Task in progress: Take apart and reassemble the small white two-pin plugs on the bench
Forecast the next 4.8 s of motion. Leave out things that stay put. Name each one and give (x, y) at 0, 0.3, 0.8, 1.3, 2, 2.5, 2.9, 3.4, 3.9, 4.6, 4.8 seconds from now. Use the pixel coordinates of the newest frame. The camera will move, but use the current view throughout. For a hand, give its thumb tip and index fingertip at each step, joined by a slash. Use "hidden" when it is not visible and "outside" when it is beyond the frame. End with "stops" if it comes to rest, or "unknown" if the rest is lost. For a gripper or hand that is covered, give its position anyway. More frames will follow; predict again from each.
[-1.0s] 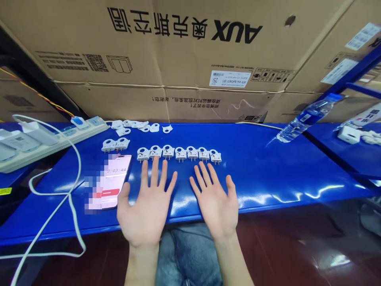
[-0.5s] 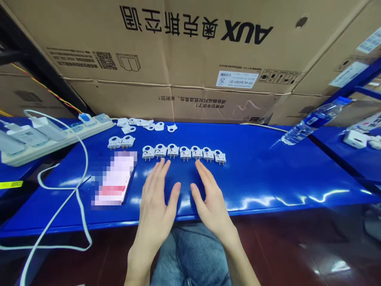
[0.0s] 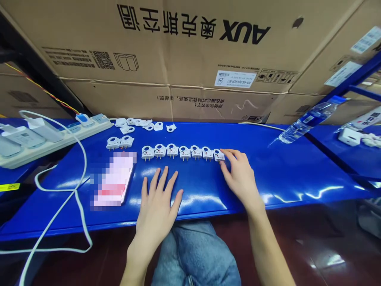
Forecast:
white two-pin plug: (219, 156) (215, 172) (191, 182) (189, 182) (190, 180) (190, 180) (183, 178) stops
white two-pin plug: (207, 153) (207, 153) (207, 153) (207, 153) (206, 152) (208, 157) (198, 170) (190, 174) (192, 174) (192, 173) (205, 164)
left hand: (180, 190)/(177, 172) (181, 190)/(176, 174) (186, 189)/(175, 175) (186, 189)/(176, 175) (185, 187)/(174, 174) (187, 195)/(192, 184) (179, 190)/(182, 183) (177, 188)/(179, 181) stops
right hand: (222, 161)/(219, 151) (219, 180)/(216, 174) (192, 177)/(187, 177) (191, 178)/(189, 183) (210, 160)/(207, 161) (208, 159)/(208, 159) (199, 169)/(198, 171) (193, 170)/(190, 173) (202, 169)/(199, 172) (195, 181)/(195, 180) (208, 169)/(208, 169)

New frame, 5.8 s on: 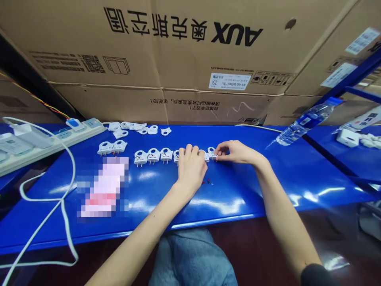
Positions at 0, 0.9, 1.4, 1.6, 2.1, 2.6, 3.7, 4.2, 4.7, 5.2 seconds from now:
left hand: (201, 158)/(201, 157) (217, 176)/(216, 179) (199, 168)/(192, 177) (191, 170)/(186, 177) (180, 169)/(174, 177) (176, 167)/(172, 174) (158, 167)/(153, 171) (156, 169)/(153, 173) (154, 171)/(152, 176) (147, 173)/(145, 178)
right hand: (215, 159)/(215, 157) (217, 160)/(215, 155) (190, 152)/(187, 152) (189, 154)/(186, 155) (190, 160)/(191, 163) (177, 155)/(174, 155) (169, 150)/(167, 152) (165, 152)/(164, 153) (180, 164)/(178, 166) (150, 153)/(147, 153)

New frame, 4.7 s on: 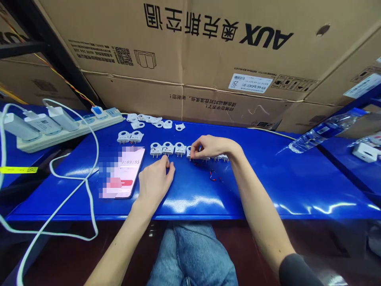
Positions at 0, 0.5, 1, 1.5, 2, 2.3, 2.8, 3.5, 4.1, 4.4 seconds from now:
left hand: (171, 162)/(168, 167) (164, 163)/(162, 168) (164, 164)/(162, 168) (164, 163)/(162, 168) (160, 163)/(158, 166) (160, 163)/(158, 166) (163, 166)/(161, 169) (165, 167)/(163, 171) stops
right hand: (195, 158)/(193, 160) (168, 145)/(164, 145) (185, 155)/(181, 156) (179, 144)/(172, 143) (157, 146)/(154, 148) (156, 142)/(154, 144) (211, 168)/(207, 166) (206, 171)/(202, 165) (203, 173)/(199, 166) (210, 166)/(205, 154)

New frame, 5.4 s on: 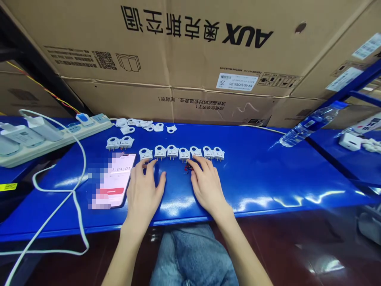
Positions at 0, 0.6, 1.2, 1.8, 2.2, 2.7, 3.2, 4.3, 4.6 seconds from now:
left hand: (163, 171)/(157, 160) (166, 171)/(166, 164) (184, 189)/(178, 168) (184, 190)/(178, 170) (134, 183)/(143, 160) (170, 179)/(166, 163) (181, 189)/(177, 173) (165, 176)/(165, 166) (160, 176)/(157, 167)
right hand: (194, 171)/(187, 160) (196, 176)/(194, 161) (199, 188)/(203, 169) (206, 184)/(208, 166) (248, 180)/(227, 158) (226, 176)/(220, 161) (194, 188)/(197, 170) stops

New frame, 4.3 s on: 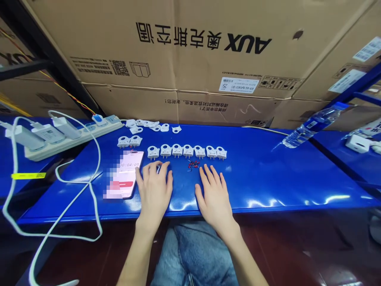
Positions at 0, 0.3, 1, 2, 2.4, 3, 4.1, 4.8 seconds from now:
white two-pin plug: (221, 153) (221, 153) (221, 153) (194, 181) (194, 181) (195, 180) (190, 175) (189, 177)
left hand: (170, 170)/(170, 162) (166, 171)/(163, 163) (172, 172)/(172, 161) (192, 188)/(185, 175) (191, 187)/(185, 178) (190, 186)/(193, 179) (186, 183)/(186, 178) (186, 182)/(183, 173)
right hand: (198, 183)/(199, 168) (198, 183)/(199, 168) (198, 183)/(199, 168) (202, 181)/(193, 177) (193, 166)/(187, 167) (191, 168)/(186, 168) (192, 166)/(186, 167) (188, 172)/(186, 172)

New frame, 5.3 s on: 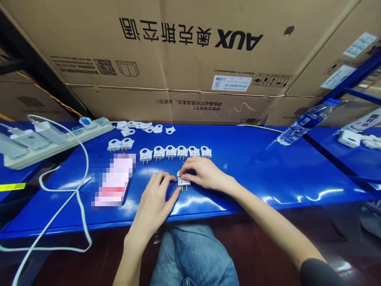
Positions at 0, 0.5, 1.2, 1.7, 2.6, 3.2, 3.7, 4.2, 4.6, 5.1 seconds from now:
left hand: (179, 186)/(177, 181) (179, 187)/(178, 180) (177, 182)/(178, 179) (177, 178)/(177, 181) (175, 177)/(176, 179) (176, 178)/(177, 180) (179, 179)/(177, 181) (185, 184)/(177, 183) (185, 183)/(180, 176) (176, 180)/(181, 175)

